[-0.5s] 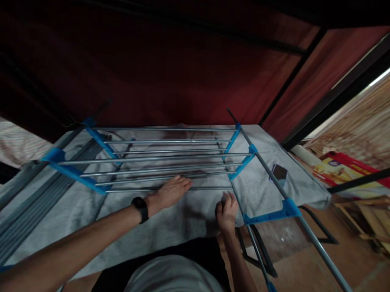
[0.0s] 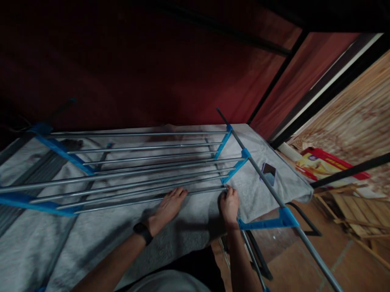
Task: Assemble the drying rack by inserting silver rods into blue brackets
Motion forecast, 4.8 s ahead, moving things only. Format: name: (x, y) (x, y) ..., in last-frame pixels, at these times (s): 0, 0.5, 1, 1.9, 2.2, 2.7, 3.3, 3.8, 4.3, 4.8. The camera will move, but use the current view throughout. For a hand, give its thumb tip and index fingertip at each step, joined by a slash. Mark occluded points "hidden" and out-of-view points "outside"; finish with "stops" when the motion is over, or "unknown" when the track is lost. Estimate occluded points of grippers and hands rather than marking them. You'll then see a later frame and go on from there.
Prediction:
left hand: (176, 200)/(188, 194) (179, 194)/(189, 188) stops
right hand: (226, 194)/(227, 187) (225, 186)/(224, 185) (225, 186)/(224, 185) (225, 186)/(224, 185) (226, 186)/(223, 185) (225, 186)/(223, 184) (225, 186)/(224, 183) (225, 186)/(224, 183) (222, 184)/(224, 184) (222, 184)/(224, 185)

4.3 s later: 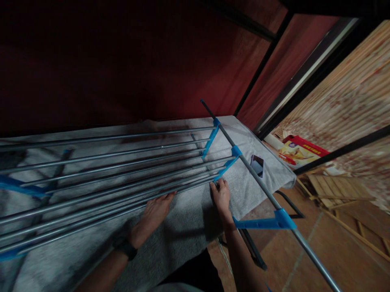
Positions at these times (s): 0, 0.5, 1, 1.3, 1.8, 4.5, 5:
drying rack with silver rods and blue brackets: (146, 174) (146, 175) (147, 175) (147, 175) (147, 175) (134, 191) (112, 196)
silver rod: (144, 204) (144, 204) (144, 204) (145, 204) (143, 204) (137, 214) (137, 214)
right hand: (213, 183)/(214, 183) (213, 183)/(215, 183) (214, 183)/(215, 183) (214, 183)/(214, 184) (216, 189)/(216, 183) (212, 194)/(209, 198) unknown

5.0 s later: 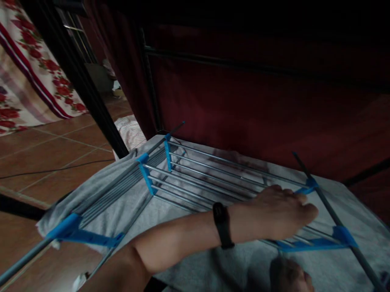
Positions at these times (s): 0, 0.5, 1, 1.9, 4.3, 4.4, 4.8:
drying rack with silver rods and blue brackets: (222, 193) (213, 192) (217, 189) (218, 193) (221, 196) stops
silver rod: (204, 213) (204, 213) (206, 214) (211, 217) stops
left hand: (299, 216)/(300, 219) (197, 194)/(204, 182) (193, 185)/(195, 183) (204, 187)/(205, 184) unknown

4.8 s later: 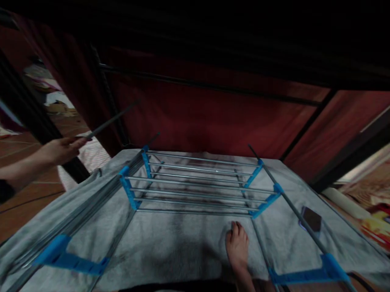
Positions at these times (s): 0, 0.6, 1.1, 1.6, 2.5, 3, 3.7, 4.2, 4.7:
silver rod: hidden (190, 145) (208, 208) (183, 240) (183, 250) stops
right hand: (233, 234)/(233, 224) (234, 234)/(232, 223) (244, 229)/(246, 220) (261, 225)/(263, 224) (256, 221)/(261, 220) unknown

